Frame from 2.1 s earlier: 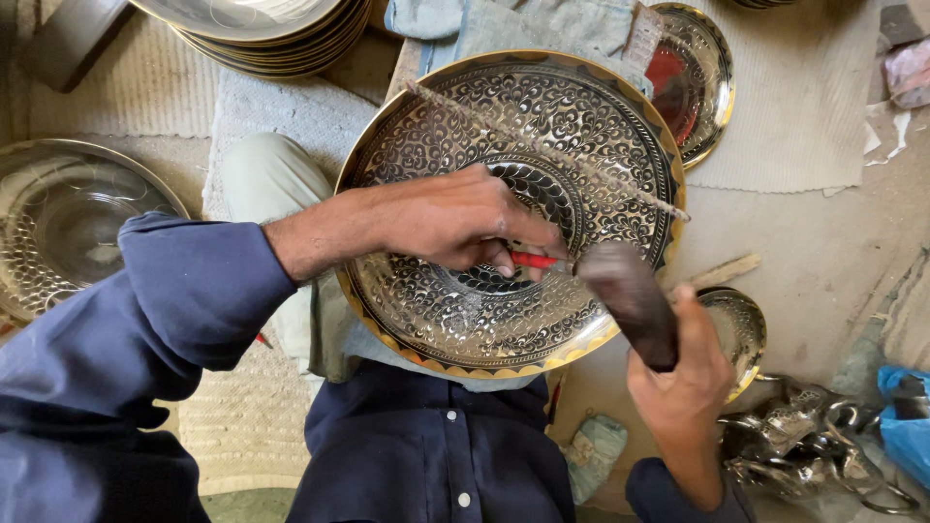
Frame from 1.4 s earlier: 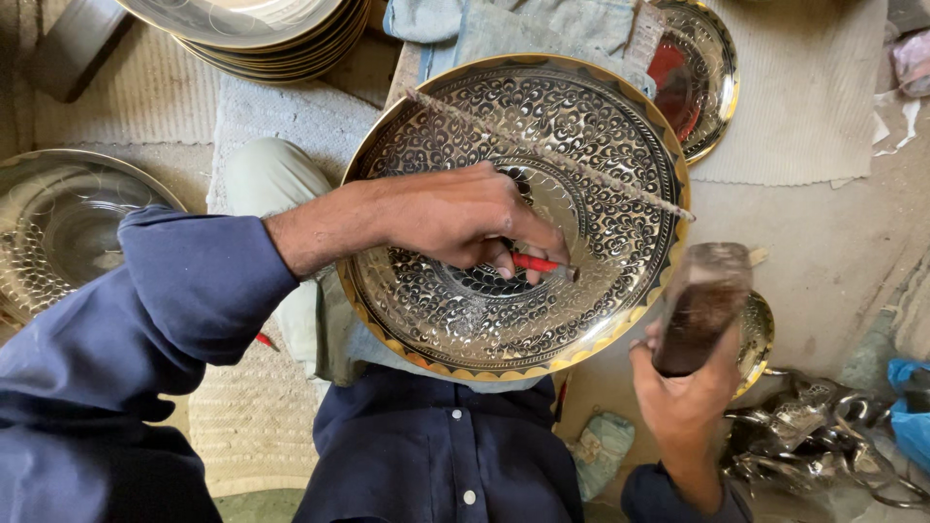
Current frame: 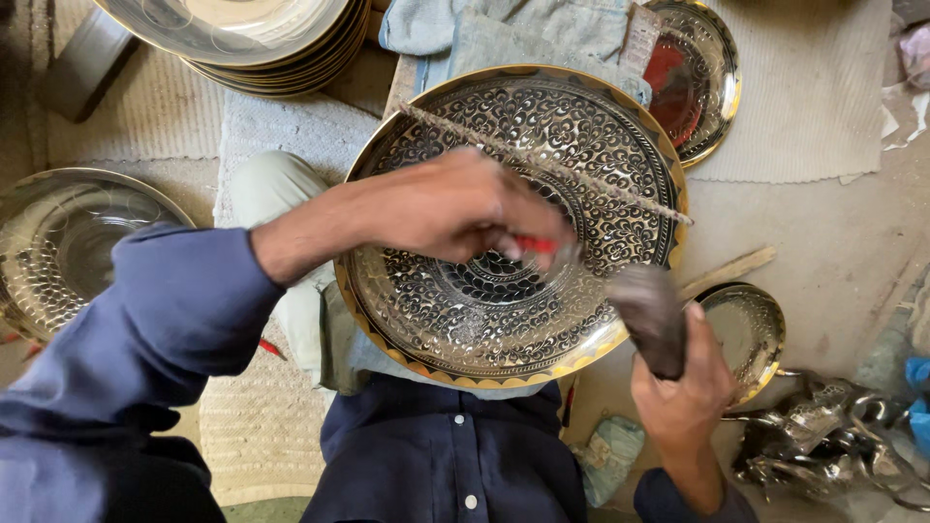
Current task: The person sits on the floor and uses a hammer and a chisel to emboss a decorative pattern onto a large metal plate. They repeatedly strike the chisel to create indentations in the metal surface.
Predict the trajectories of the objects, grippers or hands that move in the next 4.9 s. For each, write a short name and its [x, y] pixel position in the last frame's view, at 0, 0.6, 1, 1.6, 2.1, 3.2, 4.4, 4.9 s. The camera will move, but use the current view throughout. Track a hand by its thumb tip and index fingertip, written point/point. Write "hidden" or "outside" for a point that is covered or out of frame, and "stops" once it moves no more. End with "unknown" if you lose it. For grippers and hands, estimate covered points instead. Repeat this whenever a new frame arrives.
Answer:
dark wooden mallet stick: [651, 320] [564, 388] [580, 410] [580, 410] [580, 410] [580, 410] [781, 355] [798, 321]
red-taped metal chisel: [541, 245] [313, 147] [335, 179] [313, 211] [322, 281] outside [525, 273] [529, 285]
left hand: [512, 244]/[578, 252] [340, 150]/[310, 159] [346, 186]/[319, 206] [336, 215]/[306, 239] [336, 275]/[312, 305] [313, 515]/[367, 505] [523, 299]/[540, 248] [517, 304]/[546, 259]
right hand: [651, 349]/[696, 314] [585, 393]/[587, 352] [643, 242]/[685, 174] [673, 238]/[677, 179] [671, 249]/[679, 191] [677, 336]/[693, 289] [693, 399]/[752, 331] [690, 372]/[804, 313]

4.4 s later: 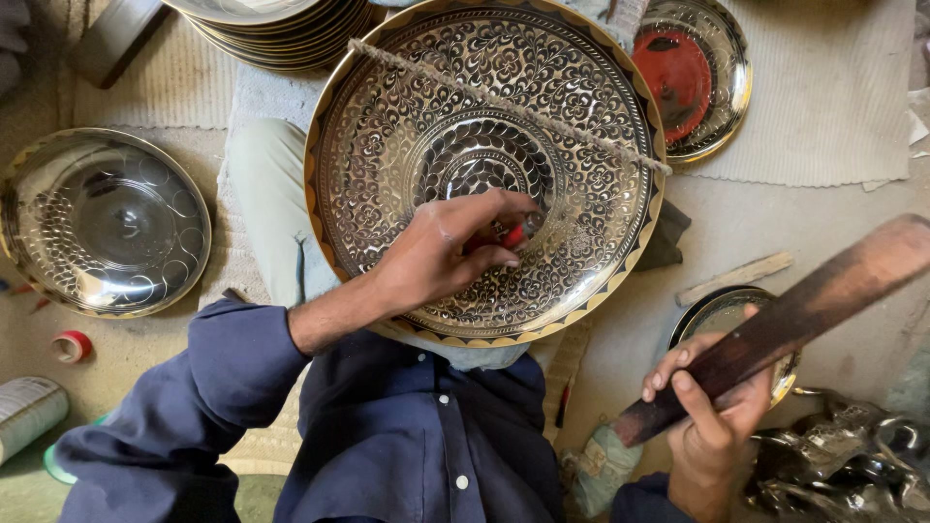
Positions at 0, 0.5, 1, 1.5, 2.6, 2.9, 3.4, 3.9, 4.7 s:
dark wooden mallet stick: [777, 327] [794, 288] [813, 315] [626, 259] [678, 237] [608, 258] [647, 252] [630, 262] [647, 263]
red-taped metal chisel: [517, 232] [521, 246] [522, 245] [521, 244] [522, 242] [514, 244] [520, 245] [519, 248] [516, 254]
left hand: [514, 260]/[532, 207] [509, 267]/[538, 219] [507, 264]/[537, 219] [509, 264]/[536, 221] [502, 259]/[533, 218] [490, 257]/[536, 216] [493, 258]/[533, 220] [496, 266]/[531, 227] [486, 268]/[531, 235]
right hand: [685, 374]/[751, 307] [683, 345]/[805, 287] [702, 323]/[853, 281] [663, 314]/[674, 236] [662, 297]/[693, 219] [662, 304]/[681, 224] [651, 307]/[684, 224] [654, 312]/[662, 231] [653, 319]/[658, 242]

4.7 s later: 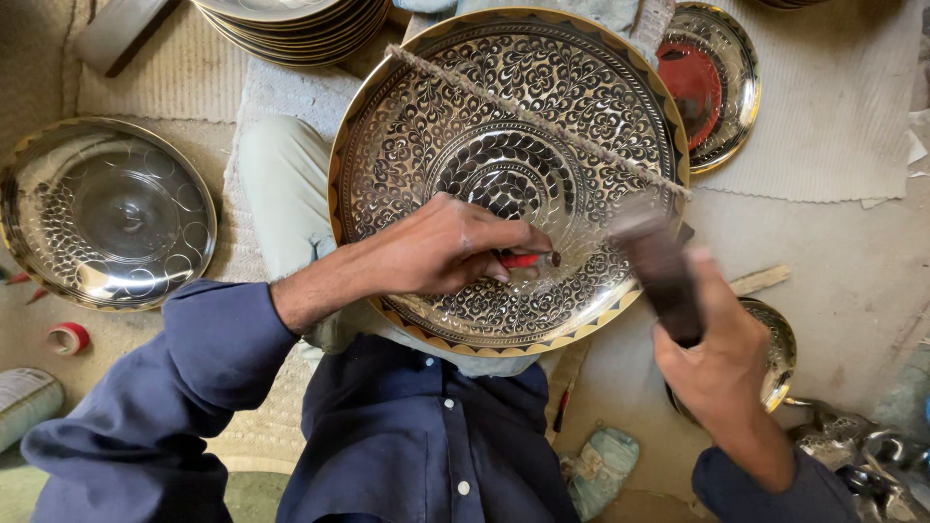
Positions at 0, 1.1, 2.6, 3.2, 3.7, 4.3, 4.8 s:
dark wooden mallet stick: [658, 273] [614, 285] [709, 216] [701, 217] [639, 238] [749, 307] [707, 352]
red-taped metal chisel: [527, 260] [514, 264] [539, 215] [539, 216] [528, 219] [127, 160] [199, 354]
left hand: [497, 272]/[544, 242] [485, 269]/[537, 252] [516, 234]/[550, 189] [507, 233]/[550, 194] [503, 230]/[547, 196] [194, 187]/[130, 162] [219, 358]/[195, 348]
right hand: [661, 327]/[670, 252] [658, 320]/[680, 254] [692, 286]/[761, 215] [682, 290]/[748, 208] [677, 291]/[699, 214] [644, 306]/[690, 290] [603, 320]/[664, 311]

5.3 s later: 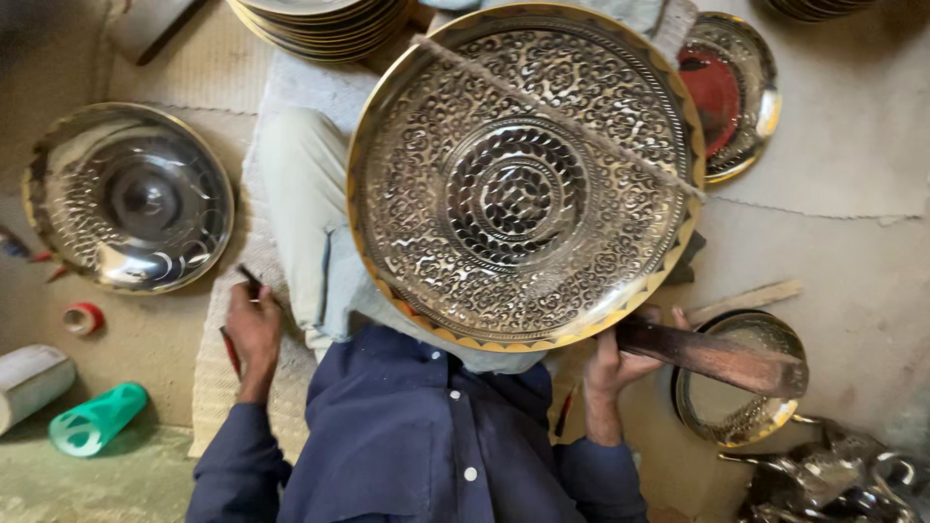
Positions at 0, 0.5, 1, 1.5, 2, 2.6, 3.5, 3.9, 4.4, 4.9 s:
dark wooden mallet stick: [709, 356] [716, 361] [710, 375] [710, 374] [821, 239] [666, 125] [675, 79] [667, 116] [667, 136] [675, 98]
red and black chisel: [251, 280] [385, 218] [567, 154] [595, 159] [586, 156] [582, 150] [590, 145] [590, 148] [591, 161] [596, 146]
left hand: [266, 287]/[257, 288] [341, 219]/[312, 182] [570, 197]/[567, 133] [596, 197]/[584, 129] [581, 186]/[558, 145] [583, 184]/[566, 138] [580, 189]/[569, 147] [579, 190]/[564, 155] [586, 187]/[577, 145] [582, 189]/[581, 149]
right hand: [612, 320]/[676, 304] [616, 322]/[686, 310] [615, 326]/[690, 319] [612, 324]/[670, 308] [694, 293]/[757, 246] [757, 194]/[747, 88] [792, 159]/[740, 53] [792, 178]/[725, 73] [795, 179]/[709, 77] [791, 159]/[718, 53]

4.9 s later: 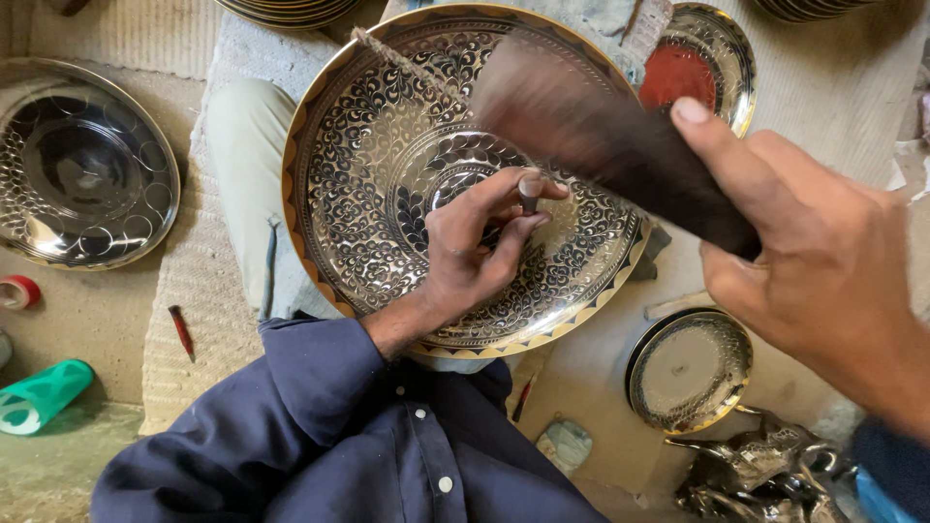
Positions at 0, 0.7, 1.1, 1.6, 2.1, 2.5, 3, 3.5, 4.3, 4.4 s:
dark wooden mallet stick: [618, 145] [678, 113] [596, 174] [594, 167] [593, 173] [594, 167] [601, 153] [589, 168] [606, 191] [651, 153]
left hand: [529, 216]/[527, 179] [517, 209]/[514, 172] [534, 212]/[519, 171] [537, 218]/[527, 188] [536, 217]/[530, 186] [535, 211]/[529, 173] [531, 215]/[530, 178] [527, 209]/[526, 177] [537, 221]/[541, 201] [534, 222]/[537, 183]
right hand: [727, 216]/[658, 110] [728, 203]/[728, 88] [734, 240]/[634, 144] [729, 215]/[689, 132] [716, 228]/[660, 130] [706, 222]/[665, 121] [714, 225]/[667, 122] [719, 212]/[640, 127] [725, 235]/[667, 159] [703, 229]/[692, 145]

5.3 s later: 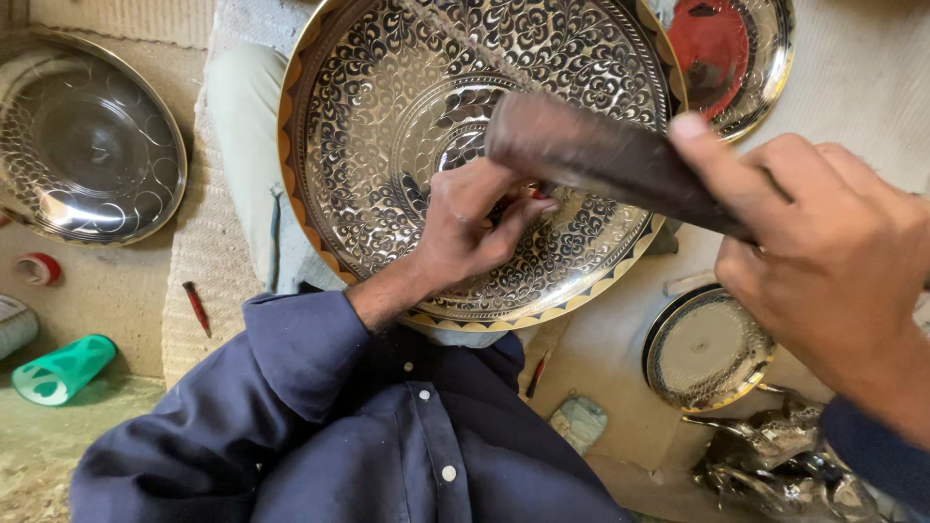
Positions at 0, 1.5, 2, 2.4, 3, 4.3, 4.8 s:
dark wooden mallet stick: [625, 163] [720, 132] [632, 174] [640, 173] [649, 170] [737, 137] [644, 179]
right hand: [761, 220]/[696, 128] [716, 221]/[759, 123] [742, 230]/[699, 143] [746, 241]/[709, 148] [747, 222]/[721, 137] [701, 226]/[760, 147] [732, 235]/[710, 156]

